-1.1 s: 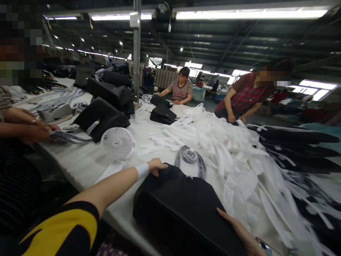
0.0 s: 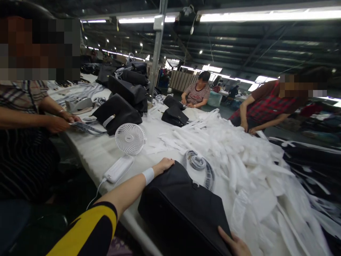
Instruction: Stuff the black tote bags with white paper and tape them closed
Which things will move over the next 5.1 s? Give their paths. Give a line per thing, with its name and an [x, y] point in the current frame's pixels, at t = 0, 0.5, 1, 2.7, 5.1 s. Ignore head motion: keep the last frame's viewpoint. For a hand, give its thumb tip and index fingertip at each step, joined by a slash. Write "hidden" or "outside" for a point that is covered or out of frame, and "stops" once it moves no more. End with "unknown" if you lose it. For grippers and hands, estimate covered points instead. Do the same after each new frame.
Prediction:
black tote bag: [184, 212] [187, 212] [189, 209] [205, 241] [187, 218]
left hand: [178, 162]/[175, 167] [177, 163]/[173, 166] [177, 165]/[176, 167] [180, 174]/[175, 171] [163, 186]/[163, 186]
right hand: [222, 223]/[217, 226] [151, 199]/[156, 181] [148, 204]/[149, 194] [167, 215]/[170, 199] [216, 193]/[213, 199]

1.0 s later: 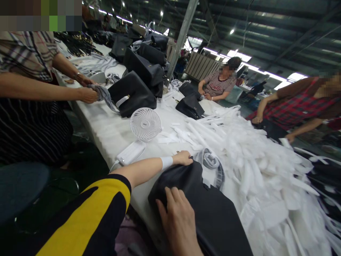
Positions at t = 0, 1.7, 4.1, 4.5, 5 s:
black tote bag: [202, 210] [215, 244] [194, 213] [197, 219] [192, 216]
left hand: [191, 161]/[189, 163] [192, 171]/[187, 166] [174, 180]/[173, 179] [173, 182]/[175, 178] [170, 177]/[173, 179]
right hand: [162, 198]/[164, 188] [185, 217]/[189, 200] [227, 196]/[222, 200] [232, 233]/[226, 234] unknown

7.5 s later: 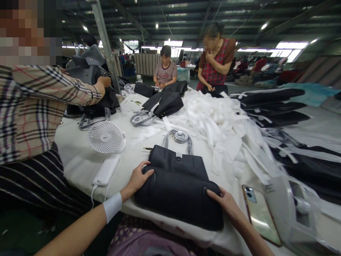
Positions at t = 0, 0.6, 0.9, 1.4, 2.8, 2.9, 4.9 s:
black tote bag: [178, 186] [173, 183] [174, 183] [176, 175] [175, 178] [175, 182] hidden
left hand: [152, 169]/[150, 163] [150, 168]/[149, 164] [168, 175]/[174, 166] [182, 185]/[187, 171] stops
right hand: [207, 190]/[207, 186] [188, 176]/[194, 165] [181, 176]/[185, 167] [209, 149]/[209, 146] unknown

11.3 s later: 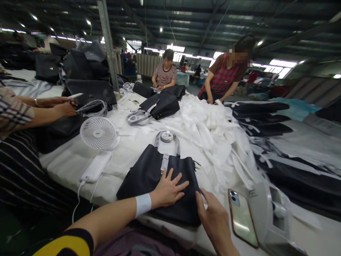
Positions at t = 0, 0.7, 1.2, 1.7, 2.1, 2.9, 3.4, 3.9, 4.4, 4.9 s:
black tote bag: [160, 183] [160, 185] [161, 180] [160, 185] [160, 185] [164, 185] [166, 184] [167, 184] [167, 181] [164, 184]
wide white foam strip: hidden hidden [229, 158] [231, 176] [214, 192] [210, 194] [215, 198] [196, 177] [199, 173] [195, 170]
left hand: [184, 195]/[189, 182] [187, 187]/[186, 182] [184, 191]/[187, 178] [183, 190]/[185, 177] [183, 188]/[185, 178] [194, 184]/[193, 178] [191, 178]/[190, 175] [193, 177]/[191, 175] [194, 179]/[192, 174] [187, 159]/[184, 158]
right hand: [195, 194]/[195, 188] [188, 181]/[182, 176] [232, 172]/[232, 166] [241, 188]/[243, 178] [219, 201]/[221, 191] [209, 193]/[209, 193] [214, 188]/[210, 192] [195, 179]/[194, 180] [195, 176]/[194, 179] [191, 170]/[189, 171]

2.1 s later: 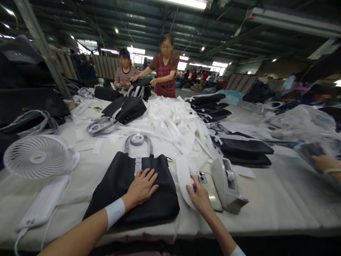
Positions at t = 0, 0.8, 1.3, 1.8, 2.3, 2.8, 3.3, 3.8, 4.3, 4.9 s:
black tote bag: [134, 191] [138, 190] [139, 187] [139, 187] [140, 184] [138, 187] [138, 187] [136, 189] [133, 191] [132, 190]
wide white foam strip: [184, 178] [182, 181] [184, 183] [168, 170] [169, 166] [166, 164] [164, 164] [166, 167] [172, 181] [171, 184]
left hand: [157, 185]/[158, 174] [167, 177]/[166, 171] [164, 172]/[162, 170] [165, 171]/[163, 170] [166, 172]/[164, 169] [157, 155]/[155, 155] [155, 154]/[153, 155] [161, 163]/[163, 157] [167, 173]/[170, 167] [170, 181]/[171, 176]
right hand: [189, 184]/[190, 175] [181, 180]/[181, 180] [182, 174]/[181, 179] [167, 172]/[167, 174] [167, 169]/[167, 172] [163, 165]/[162, 167] [163, 167]/[160, 167] [161, 165]/[160, 167] [175, 189]/[178, 197] [169, 193]/[169, 197]

